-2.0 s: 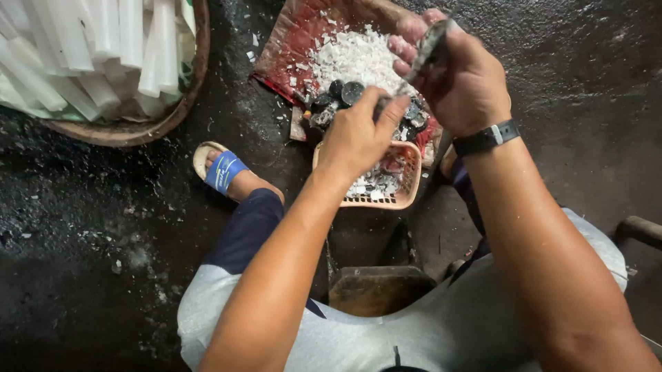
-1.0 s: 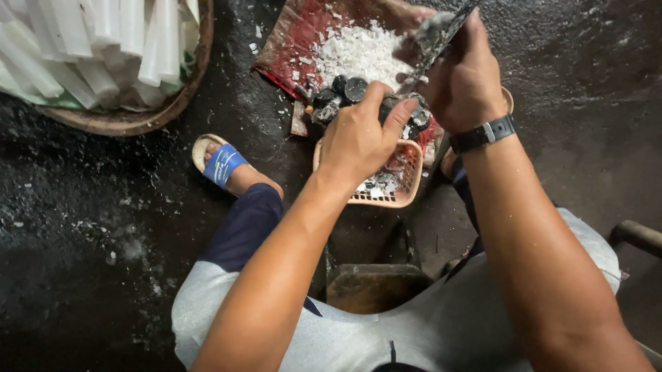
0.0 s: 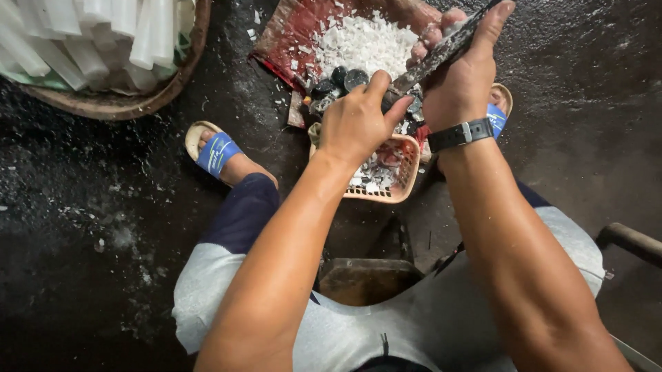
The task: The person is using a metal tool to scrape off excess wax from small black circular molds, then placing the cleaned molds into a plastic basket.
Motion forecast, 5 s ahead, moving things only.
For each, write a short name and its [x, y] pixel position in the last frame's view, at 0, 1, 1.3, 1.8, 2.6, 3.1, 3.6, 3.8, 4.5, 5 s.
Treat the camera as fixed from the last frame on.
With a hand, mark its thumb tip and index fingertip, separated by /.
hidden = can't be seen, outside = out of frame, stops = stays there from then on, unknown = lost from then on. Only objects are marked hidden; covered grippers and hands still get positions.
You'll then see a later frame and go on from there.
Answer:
long metal knife: [437, 56] [416, 47] [422, 44] [415, 48] [334, 20] [267, 39] [286, 22] [294, 22] [349, 49] [474, 51]
black round mold: [451, 41] [455, 41] [448, 39] [443, 45] [407, 97] hidden hidden hidden hidden hidden
black round mold: hidden hidden hidden hidden hidden hidden hidden hidden [390, 128] [433, 75]
left hand: [410, 102]/[380, 92] [406, 92]/[392, 105] [400, 85]/[384, 88] [397, 82]/[374, 89] [338, 49]/[323, 3] [264, 66]/[272, 63] [274, 73]/[273, 71] [280, 77]/[281, 70] [308, 154]/[320, 123] [416, 141]/[397, 118]
right hand: [507, 8]/[451, 25] [502, 8]/[446, 12] [440, 47]/[440, 2] [436, 47]/[428, 25] [413, 94]/[411, 89] [377, 154]/[378, 169] [369, 165]/[372, 156] [375, 165]/[376, 156] [389, 140]/[398, 127] [458, 39]/[420, 56]

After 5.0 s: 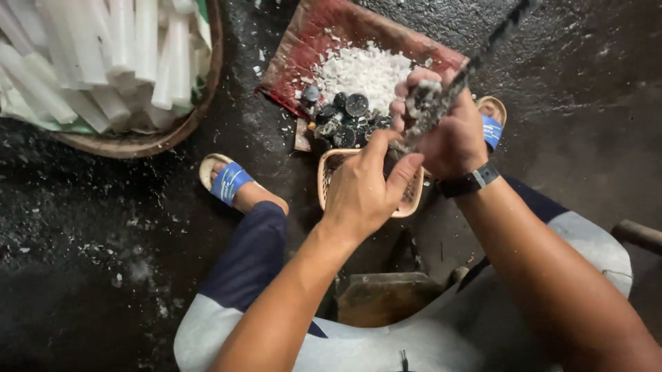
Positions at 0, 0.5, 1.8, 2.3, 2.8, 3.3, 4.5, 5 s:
long metal knife: [460, 77] [448, 91] [394, 87] [403, 77] [421, 81] [434, 93] [397, 89] [408, 94]
black round mold: [426, 100] [444, 85] [410, 76] [419, 62] [423, 73] [438, 79] [408, 84] [404, 99]
left hand: [416, 159]/[397, 140] [415, 154]/[393, 136] [387, 121]/[374, 124] [391, 122]/[374, 120] [404, 131]/[382, 128] [409, 133]/[382, 133] [388, 119]/[365, 132] [376, 128]/[353, 126]
right hand: [445, 68]/[413, 85] [495, 46]/[436, 73] [424, 62]/[403, 48] [445, 46]/[404, 51] [457, 45]/[412, 52] [476, 49]/[428, 69] [399, 98]/[404, 72] [400, 108]/[397, 84]

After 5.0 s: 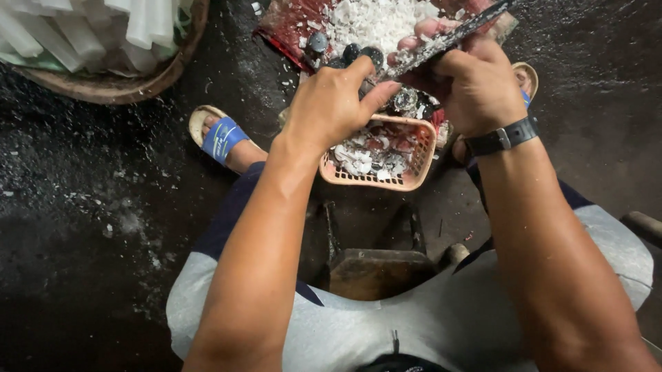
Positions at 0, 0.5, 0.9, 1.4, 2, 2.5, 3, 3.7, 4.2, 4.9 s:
long metal knife: [440, 45] [412, 29] [426, 20] [482, 38] [461, 40] [445, 37] [419, 22] [477, 27] [451, 27] [434, 22]
black round mold: [434, 52] [451, 39] [456, 21] [477, 16] [462, 31] [457, 35] [448, 29] [479, 21] [473, 28] [466, 15]
left hand: [395, 86]/[367, 82] [398, 61]/[378, 77] [408, 63]/[387, 77] [439, 96]/[411, 96] [423, 88]/[389, 83] [413, 85]/[377, 81] [406, 63]/[373, 67] [437, 85]/[398, 84] [430, 67]/[397, 81] [417, 64]/[395, 84]
right hand: [427, 63]/[428, 31] [438, 31]/[438, 2] outside outside/[463, 0] outside outside outside outside/[464, 8] outside [474, 8]/outside

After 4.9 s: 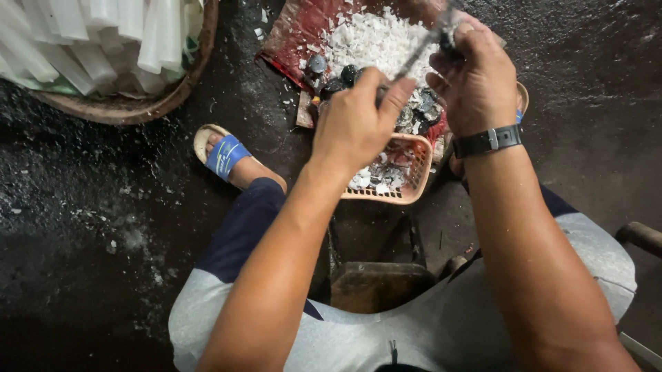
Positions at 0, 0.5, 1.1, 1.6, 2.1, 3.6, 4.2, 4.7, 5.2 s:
long metal knife: [422, 50] [445, 54] [449, 51] [427, 41] [427, 39] [462, 50] [357, 25] [279, 16] [296, 32]
black round mold: [452, 41] [451, 45] [441, 36] [452, 35] [451, 37] [462, 33] [420, 51] [369, 81] [369, 81]
left hand: [407, 88]/[388, 105] [422, 101]/[389, 101] [426, 94]/[394, 94] [413, 83]/[383, 90] [411, 84]/[383, 94] [420, 108]/[389, 108] [359, 60]/[343, 68] [279, 48]/[283, 55] [297, 64]/[287, 80]
right hand: [459, 35]/[452, 20] [447, 33]/[436, 16] [483, 22]/[430, 27] [483, 15]/[432, 14] [488, 18]/[431, 12] [492, 24]/[448, 8] [423, 57]/[421, 49] [379, 96]/[380, 87] [361, 184]/[372, 169]

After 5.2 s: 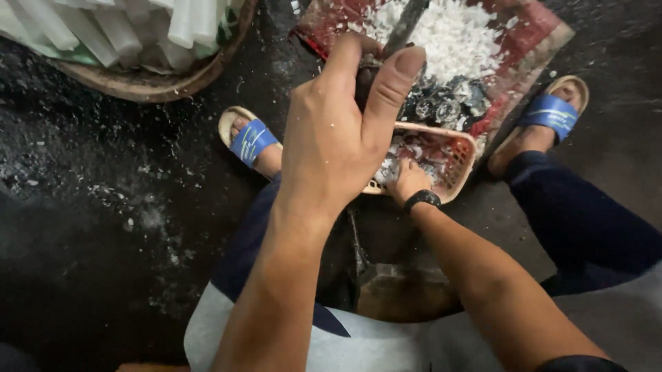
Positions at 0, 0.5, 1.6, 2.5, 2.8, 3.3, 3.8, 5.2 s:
long metal knife: [405, 26] [436, 29] [620, 15] [638, 75] [600, 66] [529, 71] [519, 48] outside
black round mold: hidden hidden [566, 76] [632, 99] [596, 89] [513, 78] [505, 72] [613, 58]
left hand: [410, 70]/[372, 82] [431, 83]/[401, 77] [511, 134]/[466, 113] [534, 156]/[484, 144] [513, 139]/[472, 137] [475, 115]/[442, 115] [487, 89]/[451, 96] [552, 150]/[493, 129]
right hand: [389, 180]/[401, 164] [391, 177]/[393, 171] [636, 42]/[582, 35] outside/[628, 67] outside/[600, 67] [618, 32]/[542, 39] [500, 63]/[518, 68] outside/[562, 3]

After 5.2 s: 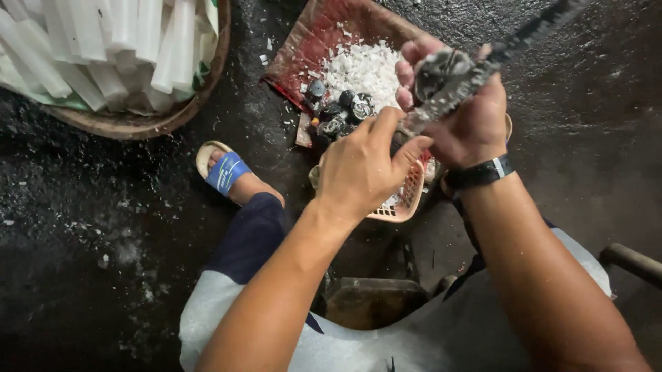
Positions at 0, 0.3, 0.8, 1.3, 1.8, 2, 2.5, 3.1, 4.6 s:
long metal knife: [484, 70] [478, 68] [479, 77] [443, 81] [423, 73] [470, 91] [416, 77] [414, 81] [423, 77]
black round mold: [443, 75] [437, 76] [454, 83] [444, 97] [446, 93] [450, 84] [442, 82] [430, 80] [442, 86]
left hand: [426, 142]/[392, 132] [424, 140]/[393, 131] [428, 132]/[405, 128] [410, 125]/[382, 122] [397, 118]/[374, 121] [423, 136]/[407, 143] [396, 118]/[373, 121] [400, 118]/[379, 122] [402, 121]/[379, 115]
right hand: [487, 49]/[412, 43] [534, 51]/[420, 34] [541, 51]/[448, 72] [499, 44]/[438, 57] [500, 54]/[436, 60] [524, 51]/[426, 39] [452, 66]/[446, 55] [437, 81]/[448, 67] [467, 51]/[430, 78]

